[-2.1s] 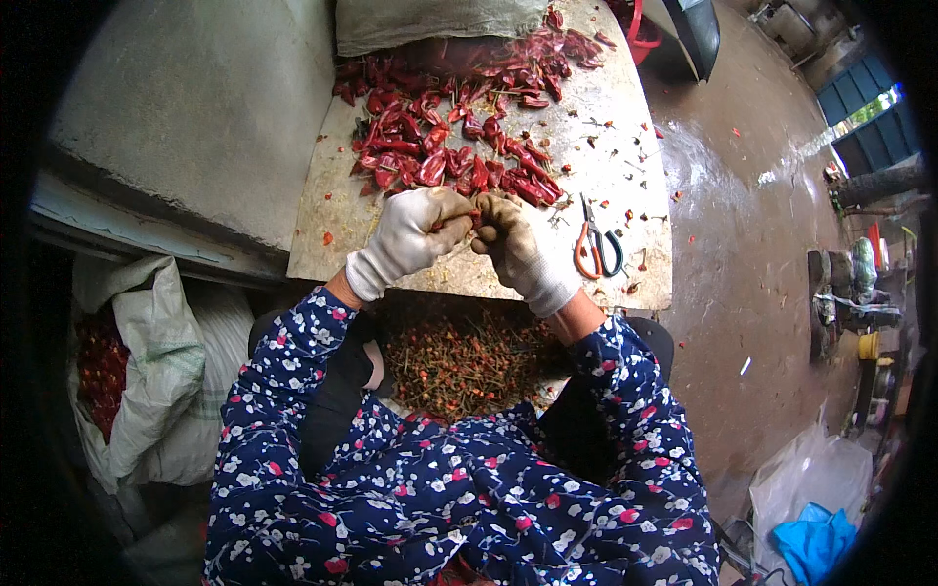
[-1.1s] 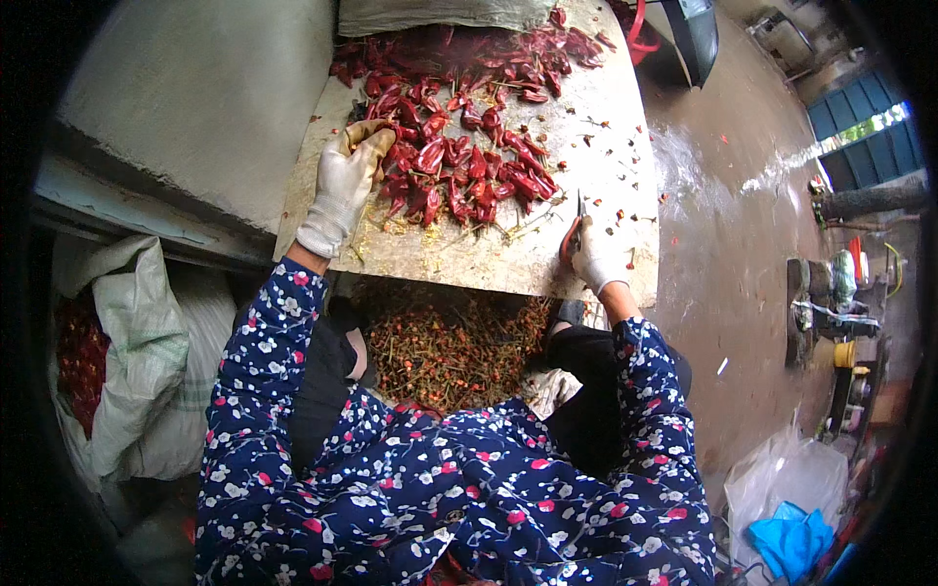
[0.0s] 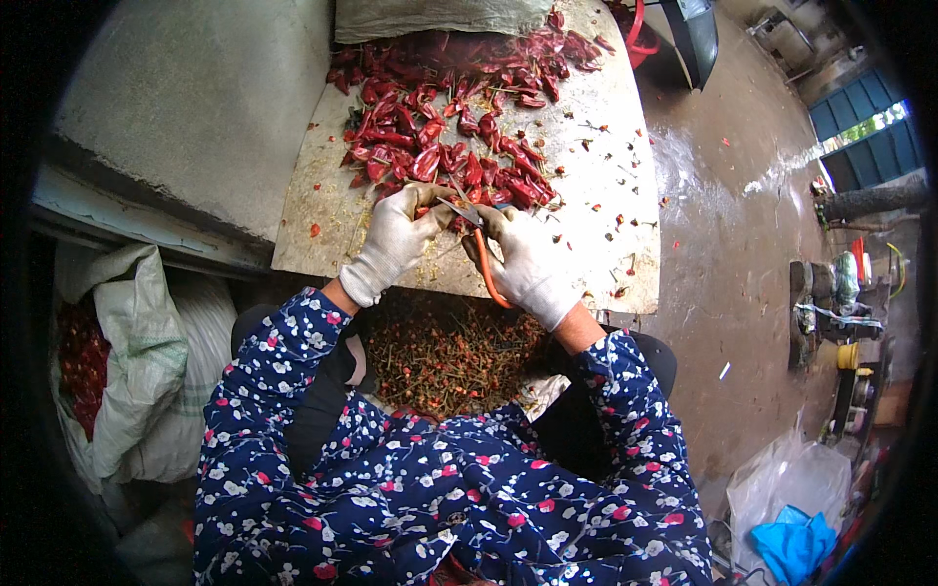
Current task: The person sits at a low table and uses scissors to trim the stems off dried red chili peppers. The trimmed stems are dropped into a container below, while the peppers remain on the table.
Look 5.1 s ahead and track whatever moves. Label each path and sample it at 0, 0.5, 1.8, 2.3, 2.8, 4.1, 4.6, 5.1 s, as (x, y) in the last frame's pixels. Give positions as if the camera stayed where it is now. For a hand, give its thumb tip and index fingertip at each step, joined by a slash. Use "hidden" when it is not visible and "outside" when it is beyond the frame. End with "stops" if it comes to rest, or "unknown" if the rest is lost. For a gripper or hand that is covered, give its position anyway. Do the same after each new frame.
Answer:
scissors with orange and blue handles: (479, 234) (508, 217) (477, 232) (626, 177) (541, 201) (487, 215) (481, 219) (517, 225)
handful of dried red chili peppers: (432, 212) hidden (427, 190) (432, 230) hidden (407, 202) (426, 216) (422, 219)
left hand: (447, 206)/(451, 192) (414, 168)/(408, 162) (448, 205)/(432, 176) (452, 237)/(447, 212) (379, 192)/(372, 173) (411, 166)/(428, 165) (431, 177)/(443, 167) (440, 206)/(446, 183)
right hand: (474, 237)/(479, 211) (494, 207)/(497, 202) (474, 231)/(484, 231) (614, 143)/(596, 141) (515, 196)/(518, 192) (489, 214)/(492, 191) (474, 220)/(482, 217) (523, 186)/(493, 190)

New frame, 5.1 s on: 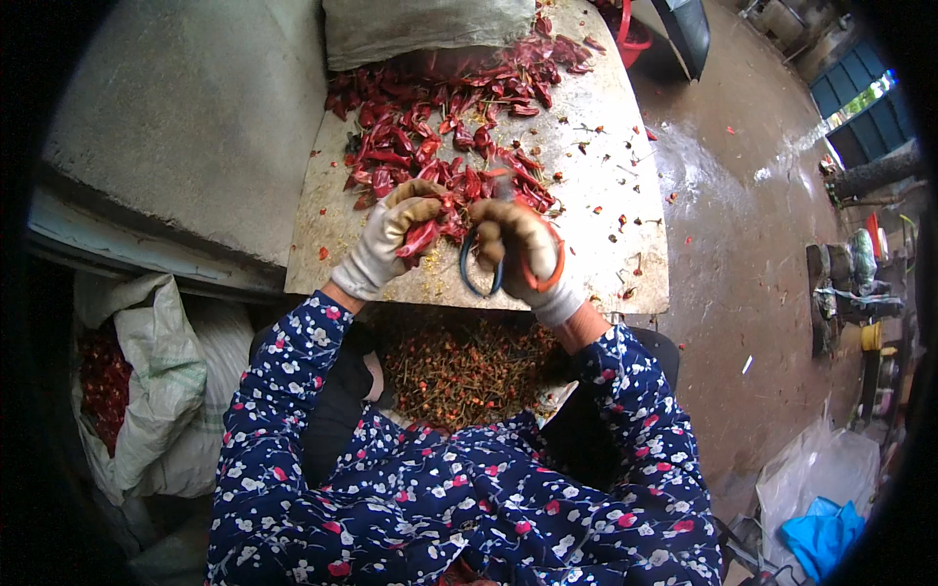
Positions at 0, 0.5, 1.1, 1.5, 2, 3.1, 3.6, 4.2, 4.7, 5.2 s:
scissors with orange and blue handles: (509, 234) (546, 209) (528, 207) (525, 205) (502, 218) (484, 225) (483, 228) (518, 202) (502, 214) (480, 218)
handful of dried red chili peppers: (421, 236) hidden hidden hidden hidden (435, 220) (430, 216) (406, 212) (389, 208) (414, 221)
left hand: (436, 222)/(441, 199) (400, 202)/(414, 179) (421, 184)/(400, 179) (417, 176)/(401, 161) (435, 214)/(430, 197) (455, 213)/(446, 198) (448, 212)/(440, 201) (406, 235)/(439, 225) (401, 168)/(405, 156) (421, 201)/(427, 178)
right hand: (514, 195)/(486, 202) (535, 188)/(515, 189) (515, 196)/(497, 195) (506, 196)/(494, 198) (486, 215)/(496, 211) (491, 227)/(499, 221) (486, 232)/(497, 233) (500, 202)/(506, 199) (497, 212)/(500, 204) (486, 222)/(489, 202)

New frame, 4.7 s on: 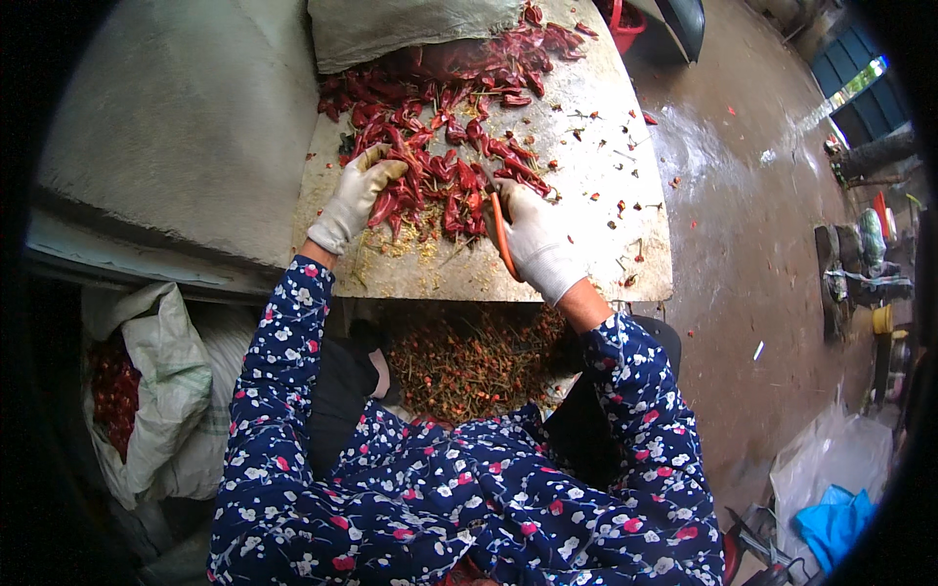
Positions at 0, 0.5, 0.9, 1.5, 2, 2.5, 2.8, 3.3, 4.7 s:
scissors with orange and blue handles: (495, 205) (473, 210) (472, 217) (544, 206) (547, 180) (551, 172) (574, 167) (574, 178) (493, 181)
handful of dried red chili peppers: (384, 205) (407, 217) (420, 233) (424, 247) (103, 376) hidden hidden hidden hidden
left hand: (394, 164)/(397, 153) (413, 196)/(418, 173) (412, 190)/(441, 184) (391, 218)/(414, 194) (112, 377)/(91, 360) (154, 277)/(146, 262) (364, 151)/(357, 139) (386, 119)/(367, 108) (432, 159)/(433, 139)
right hand: (490, 203)/(493, 194) (479, 214)/(481, 193) (475, 220)/(473, 186) (536, 171)/(528, 163) (538, 173)/(533, 166) (533, 161)/(526, 159) (552, 153)/(545, 149) (554, 164)/(547, 160) (462, 181)/(467, 168)

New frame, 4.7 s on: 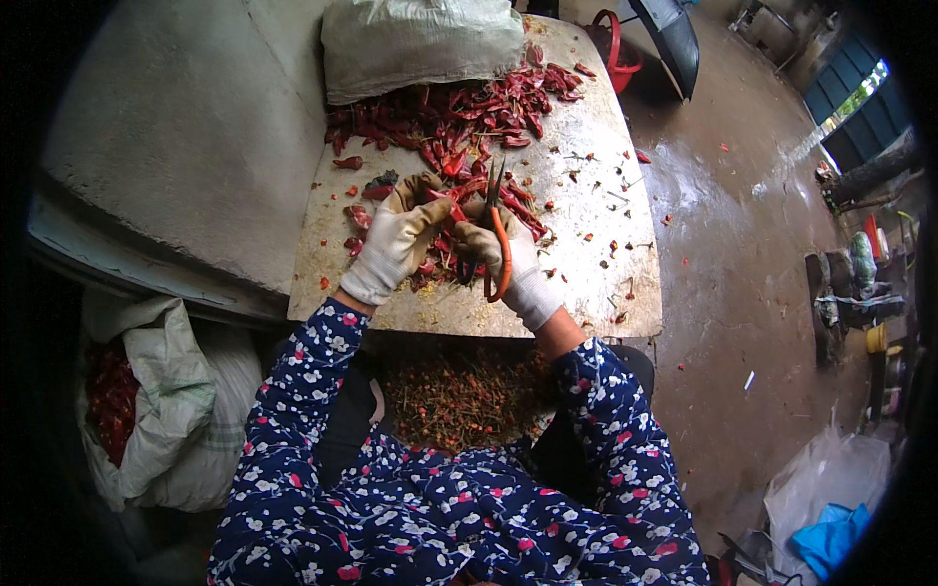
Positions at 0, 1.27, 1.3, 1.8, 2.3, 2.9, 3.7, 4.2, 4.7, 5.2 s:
scissors with orange and blue handles: (491, 224) (478, 245) (478, 246) (477, 255) (478, 283) (480, 341) (480, 248) (535, 242) (473, 332) (474, 329)
handful of dried red chili peppers: (451, 199) (428, 206) (428, 206) (434, 214) (367, 173) (359, 166) (442, 217) (432, 198) (378, 192) (377, 190)
left hand: (436, 202)/(437, 183) (430, 220)/(432, 197) (429, 220)/(431, 197) (439, 225)/(436, 205) (369, 177)/(369, 157) (357, 176)/(355, 158) (458, 224)/(451, 202) (419, 201)/(435, 187) (381, 195)/(384, 179) (379, 196)/(371, 180)
right hand: (462, 223)/(467, 210) (484, 250)/(490, 236) (483, 252)/(490, 238) (465, 259)/(464, 258) (477, 292)/(466, 289) (483, 336)/(485, 331) (479, 254)/(485, 240) (538, 214)/(494, 206) (479, 328)/(488, 327) (482, 326)/(492, 325)

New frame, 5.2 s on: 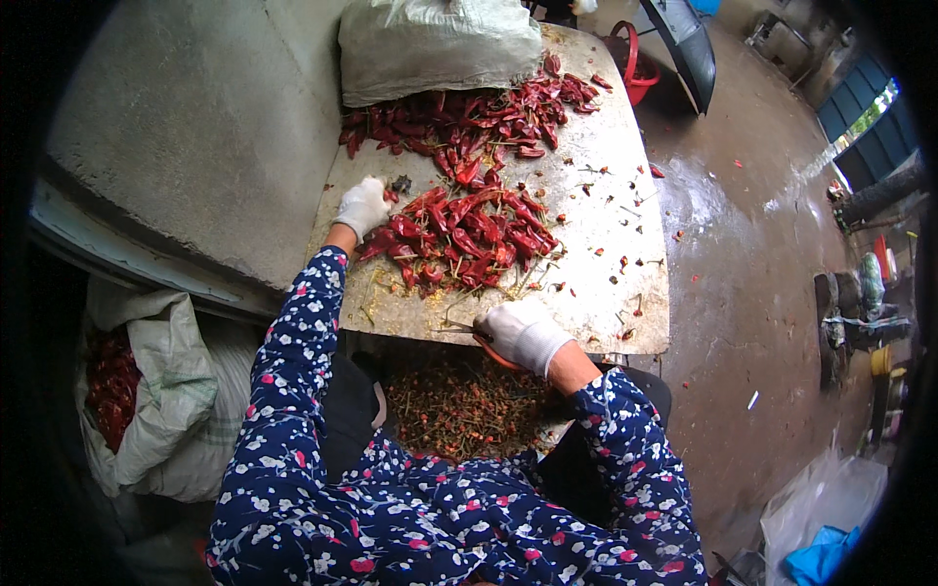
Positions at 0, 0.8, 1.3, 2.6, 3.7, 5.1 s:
scissors with orange and blue handles: (481, 340) (494, 273) (548, 265) (483, 274) (519, 253) (507, 277)
handful of dried red chili peppers: (388, 195) (432, 237) (423, 235) (419, 239) (431, 189) (396, 213)
left hand: (390, 201)/(384, 184) (454, 248)/(442, 224) (451, 244)/(444, 220) (450, 245)/(449, 228) (436, 200)/(426, 184) (390, 202)/(402, 185)
right hand: (488, 337)/(498, 337) (497, 275)/(501, 266) (537, 235)/(511, 233) (489, 273)/(489, 254) (501, 249)/(502, 235) (500, 268)/(488, 264)

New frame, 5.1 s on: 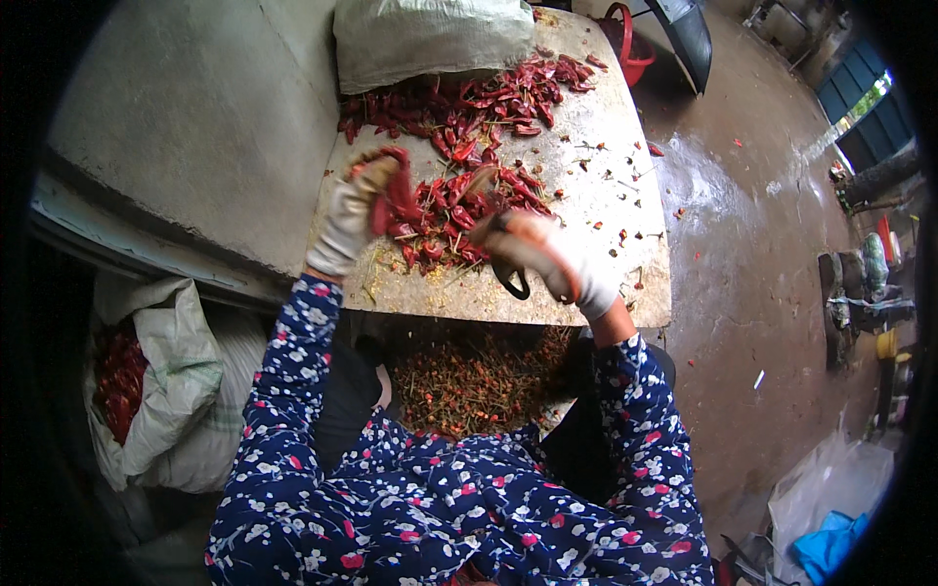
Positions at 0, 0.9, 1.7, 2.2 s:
scissors with orange and blue handles: (506, 246) (492, 268) (488, 237) (525, 235)
handful of dried red chili peppers: (393, 188) (401, 166) (437, 223) (445, 212)
left hand: (387, 176)/(398, 161) (409, 174)/(407, 168) (462, 221)/(451, 195) (456, 222)/(462, 202)
right hand: (497, 237)/(486, 234) (496, 265)/(505, 263) (488, 241)/(495, 241) (530, 205)/(487, 204)

